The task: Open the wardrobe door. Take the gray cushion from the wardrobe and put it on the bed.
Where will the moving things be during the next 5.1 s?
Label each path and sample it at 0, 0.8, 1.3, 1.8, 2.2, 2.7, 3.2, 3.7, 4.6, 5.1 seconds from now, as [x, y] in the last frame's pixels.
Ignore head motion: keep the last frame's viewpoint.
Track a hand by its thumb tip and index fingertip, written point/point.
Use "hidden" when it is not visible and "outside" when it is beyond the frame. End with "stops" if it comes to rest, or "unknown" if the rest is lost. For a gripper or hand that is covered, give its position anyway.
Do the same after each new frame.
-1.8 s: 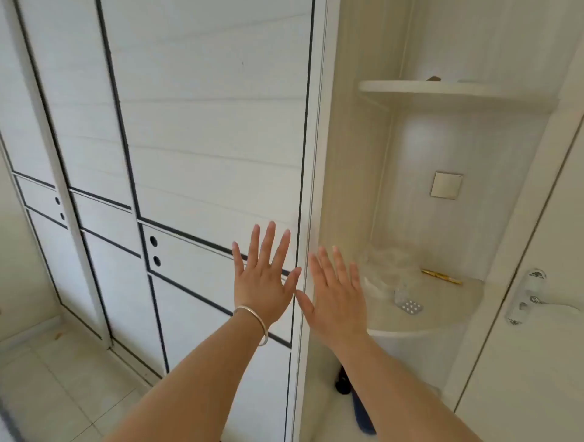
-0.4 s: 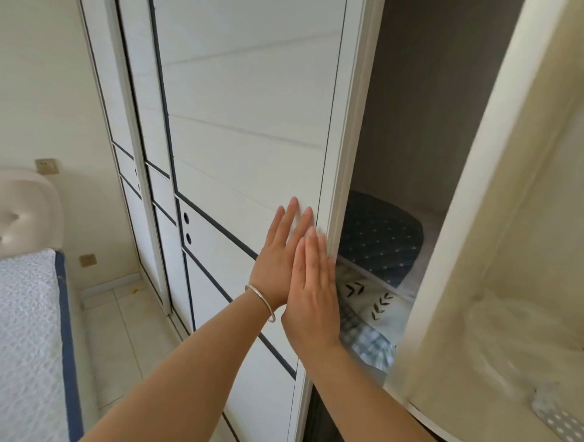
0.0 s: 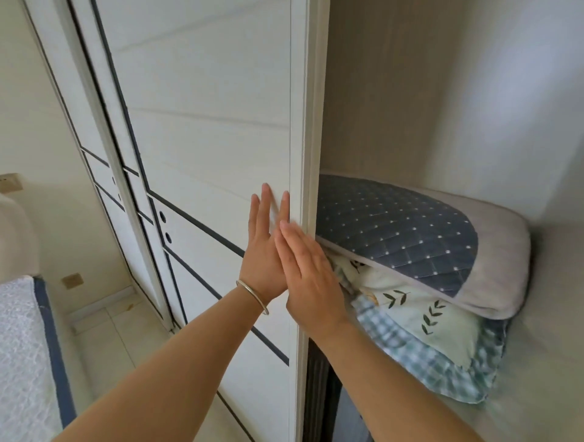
white sliding wardrobe door: [224, 187] [160, 148] [134, 138] [136, 146] [140, 151] [195, 168] stops
gray quilted cushion: [411, 237] [411, 237] [411, 237] [411, 237] [411, 237] [411, 237] [369, 232] [364, 237] [366, 243] [348, 196]
left hand: [313, 231]/[287, 189] [216, 189]/[192, 157] [188, 180]/[170, 149] [190, 179]/[172, 153] [199, 187]/[185, 160] [307, 210]/[309, 189] [327, 201]/[300, 204] [324, 200]/[298, 206] [312, 203]/[287, 226] [288, 135]/[268, 150]
right hand: [297, 266]/[281, 225] [218, 183]/[218, 179] [177, 172]/[197, 157] [176, 173]/[198, 157] [191, 177]/[200, 165] [305, 194]/[311, 181] [366, 186]/[379, 180] [375, 179]/[389, 179] [382, 166]/[398, 177] [392, 109]/[407, 128]

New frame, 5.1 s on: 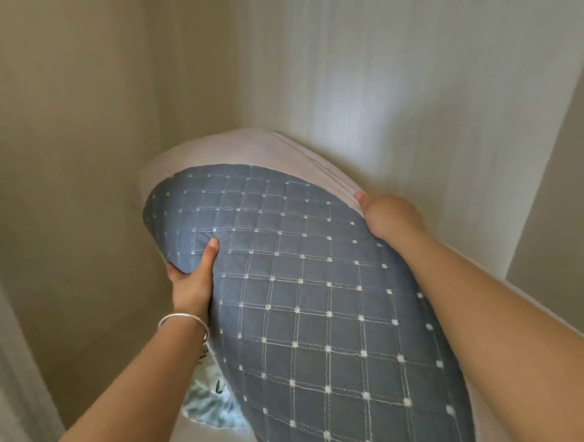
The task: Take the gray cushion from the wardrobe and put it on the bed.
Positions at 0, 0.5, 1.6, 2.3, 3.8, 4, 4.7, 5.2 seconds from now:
gray quilted cushion: [315, 305] [346, 351] hidden hidden hidden hidden hidden hidden
left hand: [216, 236]/[176, 251] [185, 259]/[139, 244] unknown
right hand: [360, 188]/[373, 208] [429, 216]/[402, 246] [527, 149]/[470, 240] unknown

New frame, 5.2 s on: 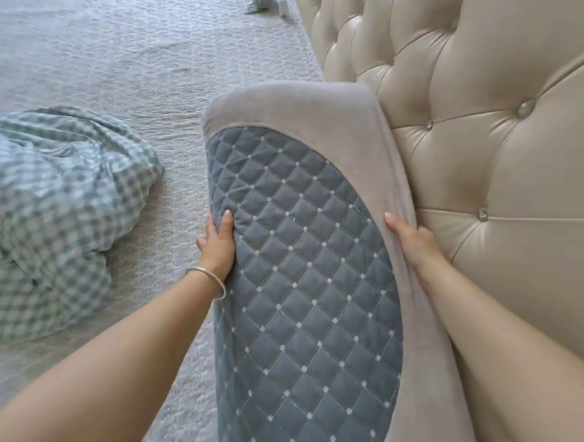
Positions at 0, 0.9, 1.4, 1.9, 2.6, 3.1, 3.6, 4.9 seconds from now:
gray quilted cushion: [315, 278] [308, 285] [305, 274] [262, 211] hidden [209, 183] [332, 234] [307, 274]
left hand: [227, 208]/[212, 210] [269, 291]/[239, 280] [265, 269]/[230, 263] [162, 176]/[173, 209] unknown
right hand: [386, 212]/[395, 226] [369, 248]/[395, 262] [363, 237]/[391, 246] [345, 220]/[368, 228] unknown

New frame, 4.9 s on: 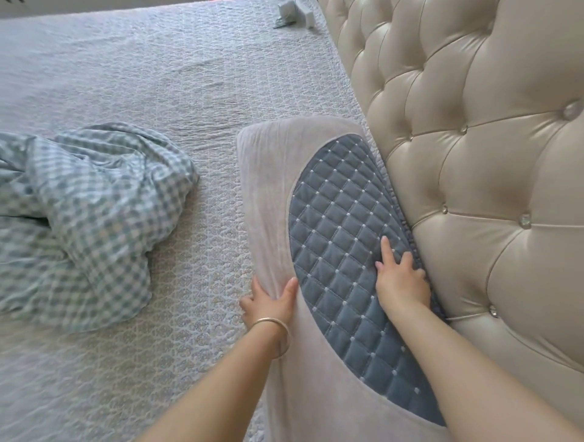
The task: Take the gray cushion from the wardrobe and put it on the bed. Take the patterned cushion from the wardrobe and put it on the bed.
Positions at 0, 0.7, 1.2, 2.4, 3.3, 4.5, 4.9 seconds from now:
gray quilted cushion: [338, 278] [236, 163] stops
left hand: [293, 277]/[253, 275] [212, 283]/[217, 269] unknown
right hand: [381, 259]/[388, 235] [285, 274]/[287, 249] unknown

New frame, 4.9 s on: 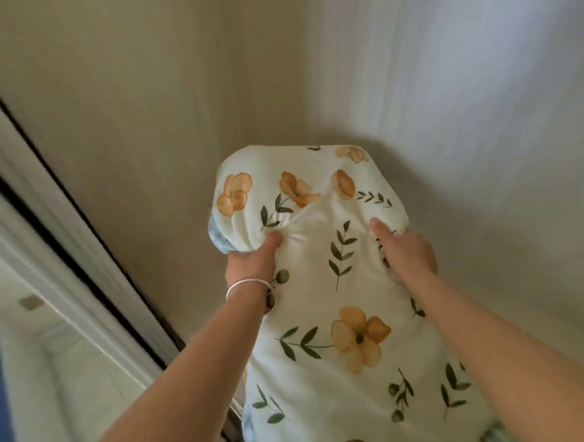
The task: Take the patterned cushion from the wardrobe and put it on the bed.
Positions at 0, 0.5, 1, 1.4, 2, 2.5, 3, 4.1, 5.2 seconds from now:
floral cushion with checked frill: [338, 305] [196, 281] outside outside outside outside outside outside outside
left hand: [276, 233]/[258, 248] [113, 224]/[29, 203] unknown
right hand: [373, 219]/[385, 243] [292, 206]/[288, 236] outside outside outside outside outside outside outside

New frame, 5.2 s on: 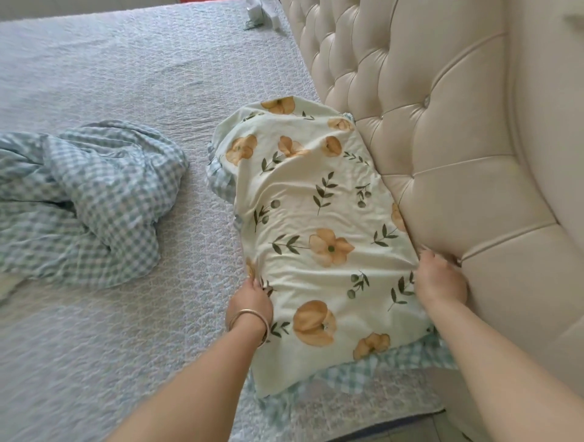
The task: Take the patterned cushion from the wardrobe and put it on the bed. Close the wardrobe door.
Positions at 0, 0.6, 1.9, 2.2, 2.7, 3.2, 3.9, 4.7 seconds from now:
floral cushion with checked frill: [319, 242] [317, 241] [315, 244] [285, 244] [285, 244] [285, 244] hidden hidden
left hand: [253, 280]/[255, 289] [352, 339]/[340, 321] [311, 277]/[303, 240] [204, 280]/[209, 240] outside unknown
right hand: [434, 264]/[430, 261] [390, 288]/[389, 278] [357, 275]/[366, 246] [283, 263]/[296, 231] outside unknown

